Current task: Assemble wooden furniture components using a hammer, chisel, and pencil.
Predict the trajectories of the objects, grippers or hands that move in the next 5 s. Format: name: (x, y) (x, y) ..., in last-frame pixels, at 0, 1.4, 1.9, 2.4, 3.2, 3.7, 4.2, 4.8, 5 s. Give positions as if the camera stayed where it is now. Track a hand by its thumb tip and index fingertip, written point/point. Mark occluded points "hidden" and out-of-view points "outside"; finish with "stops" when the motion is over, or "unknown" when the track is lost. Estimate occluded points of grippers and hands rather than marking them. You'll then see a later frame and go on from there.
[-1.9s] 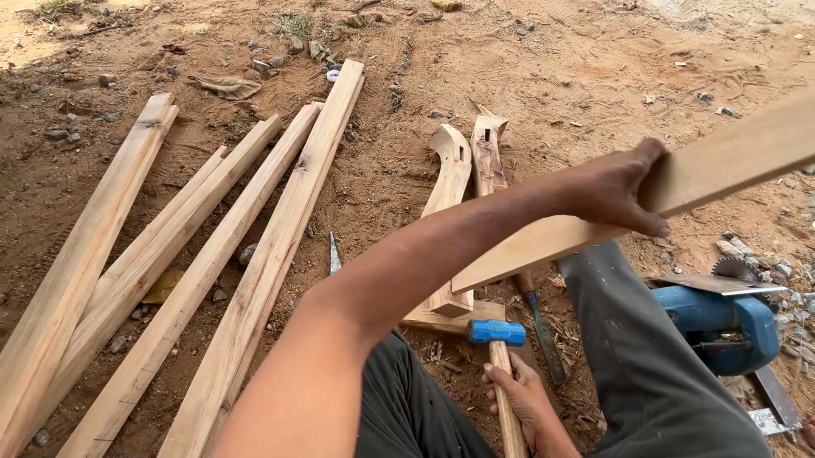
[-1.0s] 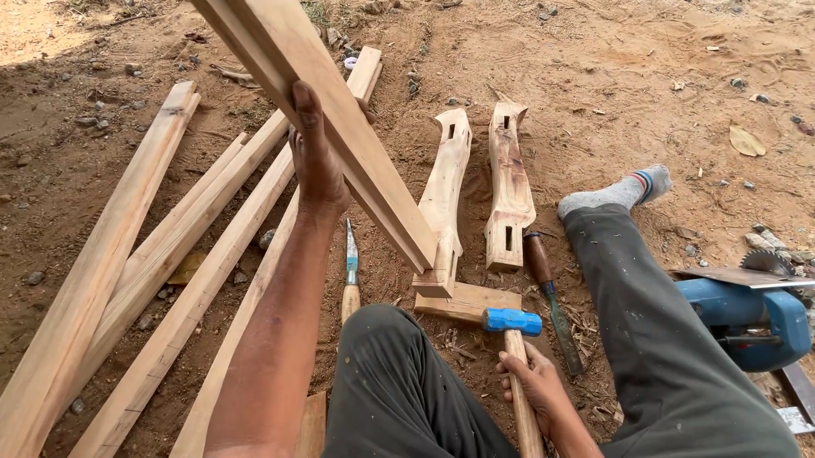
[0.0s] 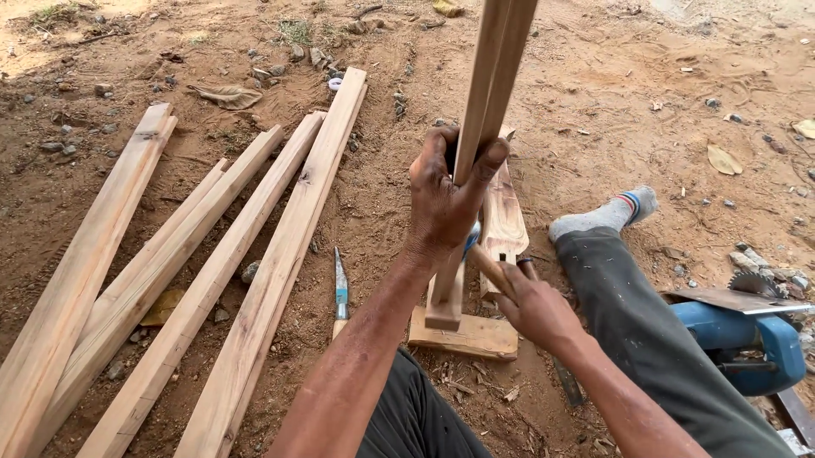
long wooden rail with tenon end: (484, 121) (538, 142) (502, 121) (503, 120) (393, 126) (460, 131) (629, 158) (322, 128) (208, 218)
blue-headed hammer with wooden handle: (497, 274) (502, 289) (514, 238) (559, 175) (533, 320) (536, 397) (527, 398) stops
pale curved wooden leg with mortises: (448, 274) (432, 245) (448, 281) (443, 279) (454, 236) stops
left hand: (505, 168)/(482, 150) (550, 175)/(512, 148) (523, 145)/(499, 132) (525, 153)/(495, 131) (379, 85)/(370, 79) (503, 166)/(477, 134) (658, 213)/(594, 160) (356, 185)/(293, 123) (291, 193)/(238, 130)
right hand: (505, 283)/(512, 263) (498, 310)/(506, 267) (507, 259)/(520, 205) (546, 212)/(574, 156) (521, 332)/(534, 293) (520, 412)/(539, 382) (513, 404)/(530, 389) (499, 355)/(504, 350) (450, 319)/(460, 319)

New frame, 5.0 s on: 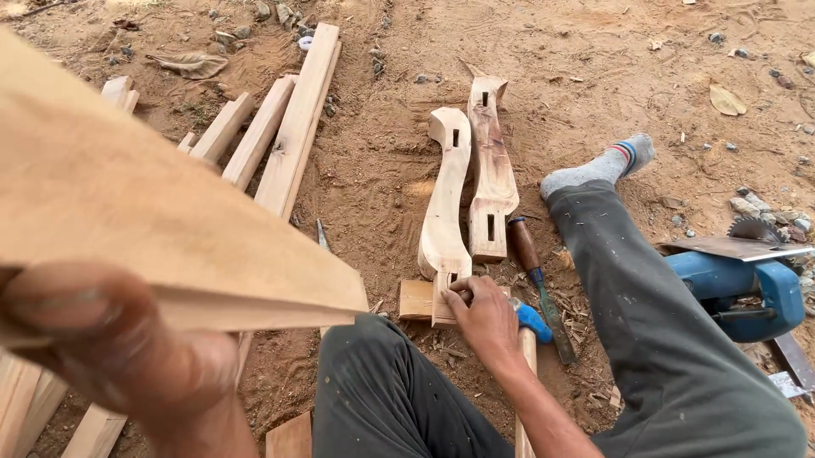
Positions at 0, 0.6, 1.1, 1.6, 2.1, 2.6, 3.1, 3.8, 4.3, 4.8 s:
long wooden rail with tenon end: (127, 216) (116, 277) (133, 264) (116, 248) (136, 247) (354, 168) (447, 103) (475, 91) (472, 92) (454, 93)
left hand: (229, 178)/(164, 99) (228, 245)/(202, 206) (185, 271)/(168, 232) (134, 223)/(117, 163) outside/(14, 117) (313, 155)/(305, 122) (502, 109)/(449, 69) (547, 92)/(467, 59) (541, 92)/(466, 74) (504, 103)/(449, 78)
right hand: (446, 295)/(457, 294) (441, 282)/(451, 286) (510, 273)/(513, 279) (526, 294)/(521, 280) (451, 331)/(439, 313) (444, 338)/(429, 320) (448, 342)/(423, 327) (443, 358)/(419, 329) stops

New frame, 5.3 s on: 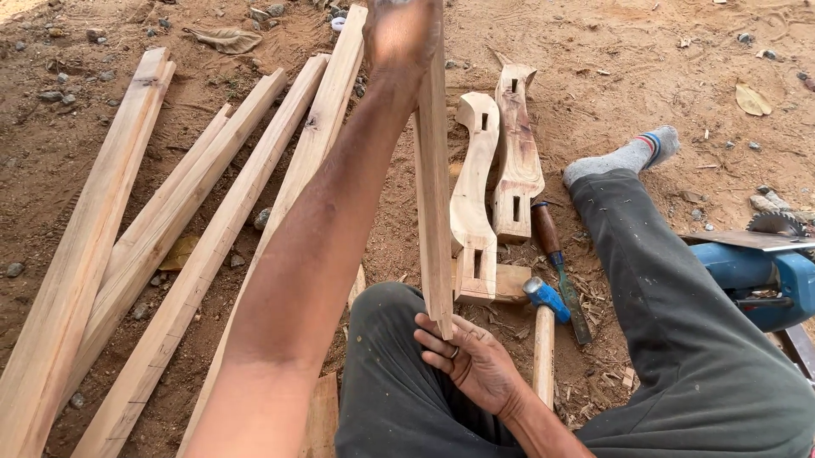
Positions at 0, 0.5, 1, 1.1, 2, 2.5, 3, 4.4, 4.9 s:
long wooden rail with tenon end: (432, 127) (429, 140) (429, 137) (431, 137) (411, 114) (114, 327) (64, 457) (139, 418) (139, 418)
left hand: outside/(434, 29) (446, 10)/(415, 43) (446, 14)/(426, 48) (446, 8)/(409, 41) outside outside outside (350, 268)/(322, 255) (362, 314)/(335, 303)
right hand: (456, 327)/(434, 309) (446, 342)/(424, 329) (445, 342)/(424, 331) (446, 340)/(425, 330) (471, 316)/(459, 301) (412, 316)/(413, 278) (303, 375)/(303, 338) (570, 293)/(576, 280) (567, 283)/(580, 280)

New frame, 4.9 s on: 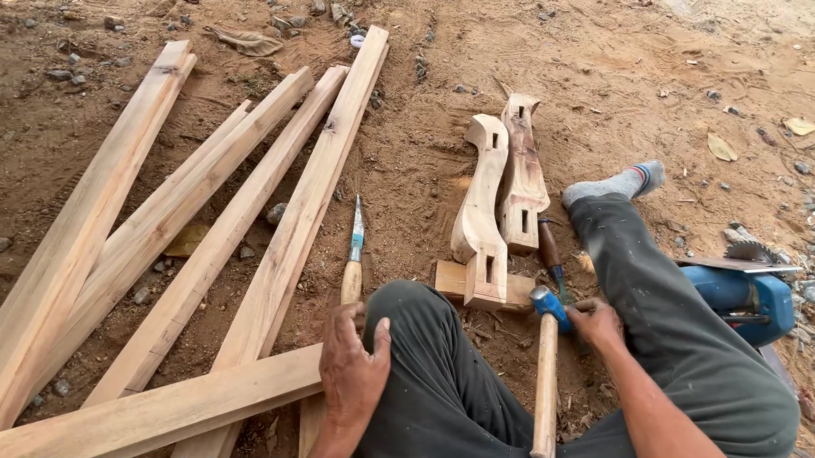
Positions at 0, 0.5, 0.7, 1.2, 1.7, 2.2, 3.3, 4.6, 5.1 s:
blue-headed hammer with wooden handle: (546, 359) (546, 359) (546, 359) (546, 359) (546, 352) (533, 343) (545, 357) (541, 355) (539, 351)
wide chisel with brown blue-ringed handle: (558, 277) (594, 279) (575, 321) (396, 360) (440, 209) (550, 160) (561, 150) (499, 160) (506, 143)
left hand: (385, 323)/(358, 310) (420, 357)/(397, 336) (461, 366)/(442, 342) (382, 301)/(382, 303) (426, 179)/(423, 183) (526, 167)/(513, 168) (547, 201)/(523, 203) (498, 175)/(490, 185) (497, 143)/(483, 138)
right hand: (566, 311)/(578, 309) (611, 305)/(589, 306) (595, 343)/(572, 338) (456, 435)/(446, 423) (510, 389)/(508, 378) (501, 374)/(528, 354) (524, 374)/(562, 355) (527, 365)/(549, 364) (525, 365)/(546, 362)

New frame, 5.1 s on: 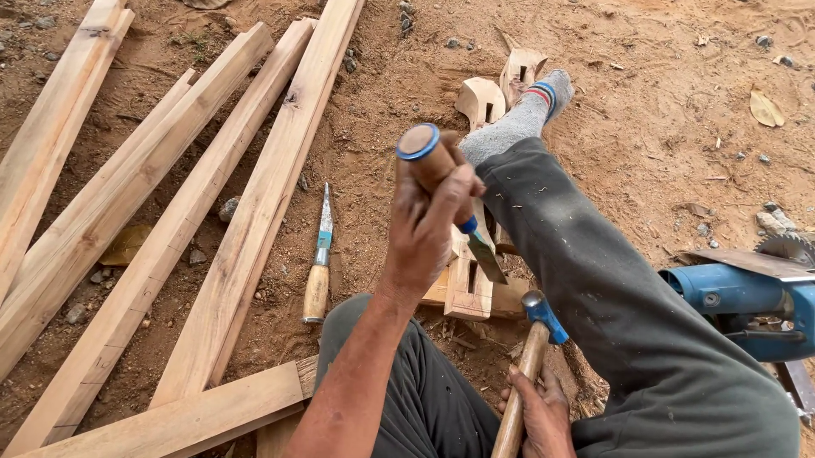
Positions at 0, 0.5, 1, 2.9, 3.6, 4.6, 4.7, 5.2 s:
blue-headed hammer with wooden handle: (530, 360) (532, 364) (531, 365) hidden (552, 119) (804, 55) outside (811, 56)
wide chisel with brown blue-ringed handle: (458, 210) (421, 238) (499, 238) (473, 191) (477, 196) (527, 210) (526, 208) (539, 212)
left hand: (469, 164)/(453, 150) (412, 168)/(394, 178) (519, 245)/(511, 234) (509, 168)/(496, 167) (517, 181)/(501, 179) (572, 199)/(540, 199) (572, 198)/(539, 200) (584, 203)/(552, 197)

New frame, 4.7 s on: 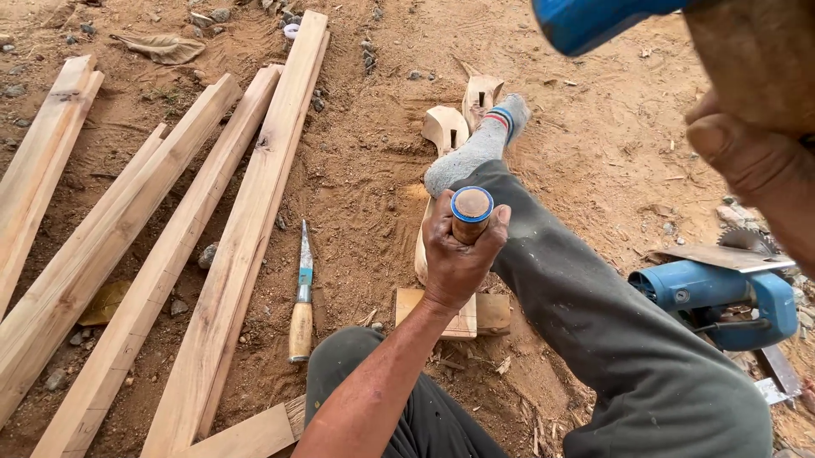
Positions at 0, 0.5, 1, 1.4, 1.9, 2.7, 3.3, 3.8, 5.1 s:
blue-headed hammer with wooden handle: (719, 51) (692, 70) (699, 80) (745, 49) (716, 283) (722, 369) (720, 308) (506, 180) (597, 229)
wide chisel with brown blue-ringed handle: (467, 229) (478, 232) (476, 236) (477, 239) (419, 226) (437, 274) (454, 235) (448, 245) (483, 257)
left hand: (506, 215)/(477, 220) (516, 219)/(488, 217) (516, 224)/(484, 224) (515, 226)/(484, 227) (452, 200)/(448, 224) (476, 253)/(459, 263) (493, 219)/(473, 222) (484, 234)/(472, 240) (523, 250)/(493, 247)
right hand: (644, 183)/(640, 123) (666, 177)/(671, 166) (616, 237)/(597, 161) (636, 219)/(641, 182) (697, 333)/(733, 259) (702, 398)/(740, 349) (694, 340)/(717, 264) (581, 249)/(518, 174) (634, 289)/(611, 228)

